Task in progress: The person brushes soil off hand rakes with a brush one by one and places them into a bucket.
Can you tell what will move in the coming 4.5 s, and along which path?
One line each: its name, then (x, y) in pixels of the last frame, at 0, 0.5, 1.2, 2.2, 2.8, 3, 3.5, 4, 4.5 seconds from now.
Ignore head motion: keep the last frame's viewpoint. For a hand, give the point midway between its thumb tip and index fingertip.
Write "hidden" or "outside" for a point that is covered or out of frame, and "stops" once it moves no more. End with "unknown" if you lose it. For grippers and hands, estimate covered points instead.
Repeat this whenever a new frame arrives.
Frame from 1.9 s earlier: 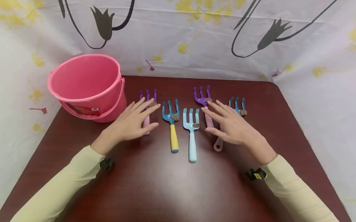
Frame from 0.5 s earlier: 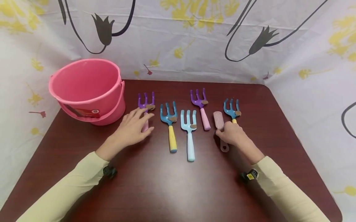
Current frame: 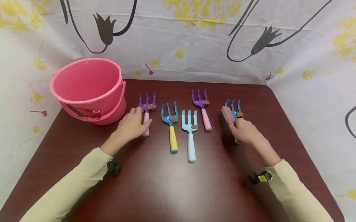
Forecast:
pink cleaning brush: (231, 122) (233, 114) (231, 110) (184, 97) (172, 103) (171, 105) (174, 101) (181, 103) (179, 105)
purple hand rake with pink handle: (147, 113) (147, 113) (148, 111) (160, 109) (166, 111) stops
brown soil clump: (151, 107) (151, 107) (154, 104) (162, 99) hidden hidden hidden (167, 101) (165, 101)
left hand: (149, 117) (149, 118) (155, 114) (169, 113) (174, 114) stops
right hand: (235, 127) (238, 120) (235, 118) (190, 105) (180, 109) (178, 111) (181, 106) (187, 110) (185, 111)

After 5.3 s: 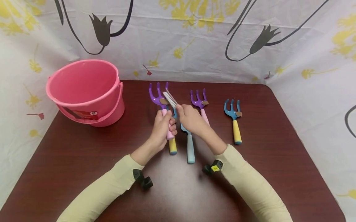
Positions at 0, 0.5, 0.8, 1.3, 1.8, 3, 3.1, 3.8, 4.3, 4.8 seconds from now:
pink cleaning brush: (175, 105) (172, 104) (171, 105) (172, 105) (171, 102) (173, 99) (172, 98) (177, 92) (182, 91) (189, 97)
purple hand rake with pink handle: (165, 110) (164, 109) (165, 110) (166, 110) (170, 109) (161, 109) (160, 109) (150, 110) (145, 109) (144, 108)
brown soil clump: (164, 101) (162, 100) (162, 101) (163, 101) hidden hidden hidden (158, 92) (167, 93) (167, 93)
left hand: (173, 112) (173, 112) (174, 112) (175, 113) (178, 112) (169, 112) (168, 112) (158, 113) (155, 112) (153, 110)
right hand: (182, 110) (179, 111) (178, 111) (178, 111) (178, 109) (179, 105) (179, 104) (181, 96) (186, 96) (194, 103)

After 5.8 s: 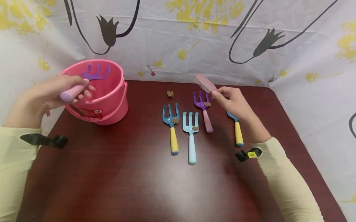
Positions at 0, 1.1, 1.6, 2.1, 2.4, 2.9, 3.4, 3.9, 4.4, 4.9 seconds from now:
pink cleaning brush: (212, 90) (206, 93) (204, 95) (203, 97) (202, 98) (202, 99) (186, 100) (182, 99) (183, 101) (185, 102)
blue hand rake with yellow handle: (172, 128) (172, 128) (172, 128) (172, 128) (173, 128) (165, 122) (164, 109) stops
brown soil clump: (175, 121) (175, 121) (175, 121) (175, 121) (175, 121) (172, 116) (168, 103) (169, 101) hidden hidden
right hand: (216, 95) (211, 99) (208, 101) (207, 102) (207, 103) (207, 104) (193, 105) stops

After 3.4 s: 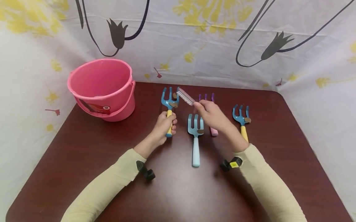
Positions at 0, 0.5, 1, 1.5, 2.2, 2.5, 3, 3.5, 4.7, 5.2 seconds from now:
pink cleaning brush: (192, 102) (188, 101) (188, 103) (190, 104) (191, 96) (189, 100) (193, 97) (197, 96) (200, 105) (194, 99)
blue hand rake with yellow handle: (170, 111) (171, 110) (172, 111) (171, 111) (171, 112) (171, 111) (169, 112) (168, 111) (171, 108) (167, 104)
brown soil clump: (174, 105) (175, 102) hidden hidden (175, 102) (174, 103) (176, 97) (149, 104) stops
left hand: (178, 115) (178, 113) (179, 114) (178, 116) (178, 116) (178, 116) (177, 116) (176, 114) (175, 108) (169, 105)
right hand: (198, 108) (194, 108) (195, 106) (196, 107) (195, 100) (194, 104) (197, 101) (201, 102) (205, 111) (199, 106)

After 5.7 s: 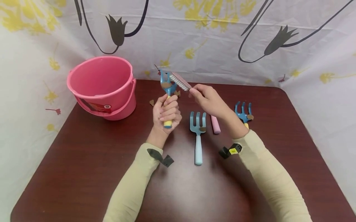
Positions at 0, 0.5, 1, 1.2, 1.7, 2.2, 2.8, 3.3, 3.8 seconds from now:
pink cleaning brush: (187, 88) (180, 92) (178, 95) (177, 97) (178, 89) (188, 79) (200, 84) (205, 85) (212, 84)
blue hand rake with yellow handle: (169, 98) (170, 104) (166, 105) (168, 106) (168, 105) (166, 106) (163, 100) (155, 97) (127, 82)
brown soil clump: (166, 85) hidden hidden hidden hidden (148, 128) stops
left hand: (169, 99) (169, 106) (166, 109) (167, 109) (167, 109) (166, 109) (167, 100) (164, 100) (136, 86)
right hand: (194, 94) (185, 95) (183, 98) (183, 99) (183, 92) (192, 83) (204, 87) (209, 90) (217, 89)

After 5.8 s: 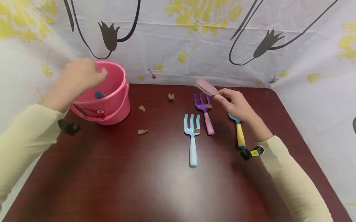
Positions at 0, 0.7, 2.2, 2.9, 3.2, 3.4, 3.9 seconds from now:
pink cleaning brush: (214, 93) (216, 93) (206, 99) (186, 101) (185, 104) (182, 105) (188, 100)
light blue hand rake: (192, 139) (192, 139) (167, 112) (169, 111) (171, 110) (173, 111) (174, 111)
left hand: (104, 76) (194, 143) (173, 114) (175, 114) (178, 113) (180, 114) (181, 114)
right hand: (219, 97) (220, 98) (211, 102) (194, 106) (194, 109) (192, 110) (194, 105)

